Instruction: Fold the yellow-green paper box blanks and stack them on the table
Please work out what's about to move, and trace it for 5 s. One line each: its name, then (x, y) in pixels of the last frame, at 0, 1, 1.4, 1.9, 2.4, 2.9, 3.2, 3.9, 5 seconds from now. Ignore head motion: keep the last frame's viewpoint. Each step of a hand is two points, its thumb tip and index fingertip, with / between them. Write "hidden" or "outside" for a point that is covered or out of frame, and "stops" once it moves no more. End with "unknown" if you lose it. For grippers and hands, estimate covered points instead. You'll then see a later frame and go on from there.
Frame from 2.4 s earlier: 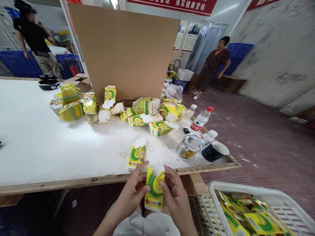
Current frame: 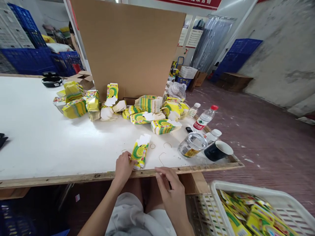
yellow-green paper box blank: (140, 151) (149, 163) (149, 193) (148, 180) (151, 195) (150, 190) (151, 185) (149, 187) hidden
left hand: (133, 160)/(131, 156) (142, 173)/(139, 176) (149, 189)/(159, 181) (147, 174)/(147, 166) (147, 188)/(147, 172) (148, 181)/(145, 166) (149, 181)/(148, 169) (151, 182)/(152, 165) (132, 156)/(135, 154)
right hand: (159, 173)/(155, 171) (149, 171)/(149, 157) (152, 178)/(153, 173) (155, 176)/(152, 182) (159, 179)/(157, 172) (168, 171)/(167, 164) (154, 177)/(153, 166) (152, 179)/(152, 169) (163, 176)/(162, 167)

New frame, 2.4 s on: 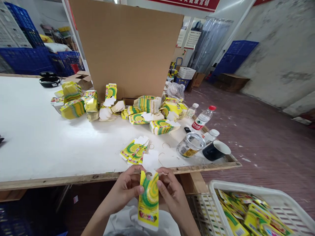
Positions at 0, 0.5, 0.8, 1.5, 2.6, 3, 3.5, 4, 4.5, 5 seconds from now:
yellow-green paper box blank: (149, 195) (148, 190) (149, 185) (148, 188) hidden hidden hidden hidden hidden hidden
yellow-green paper box blank: (132, 149) (132, 149) (132, 149) (132, 149) (134, 149) (151, 184) (147, 183) (151, 197) (151, 190) (152, 190)
left hand: (145, 188)/(146, 173) (146, 181)/(144, 167) (148, 181)/(146, 169) (149, 182)/(151, 165) (131, 156)/(134, 154) (151, 185)/(160, 184) (147, 174)/(151, 175) (149, 192)/(151, 172) (150, 188)/(153, 172) (153, 190)/(157, 171)
right hand: (158, 180)/(155, 172) (166, 171)/(166, 164) (152, 177)/(152, 166) (151, 179)/(151, 169) (161, 176)/(160, 168) (153, 177)/(157, 165) (154, 180)/(153, 171) (159, 182)/(156, 177) (166, 182)/(157, 177) (154, 182)/(154, 172)

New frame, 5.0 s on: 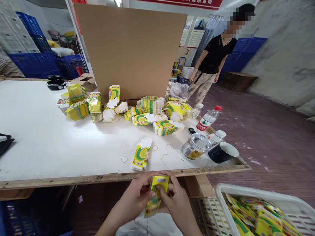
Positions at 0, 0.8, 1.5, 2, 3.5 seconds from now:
yellow-green paper box blank: (142, 155) (143, 154) (159, 181) (155, 187) (158, 183)
left hand: (158, 193)/(161, 174) (140, 159)/(137, 150) (160, 185)/(156, 189) (158, 181)/(163, 176) (153, 177)/(149, 169)

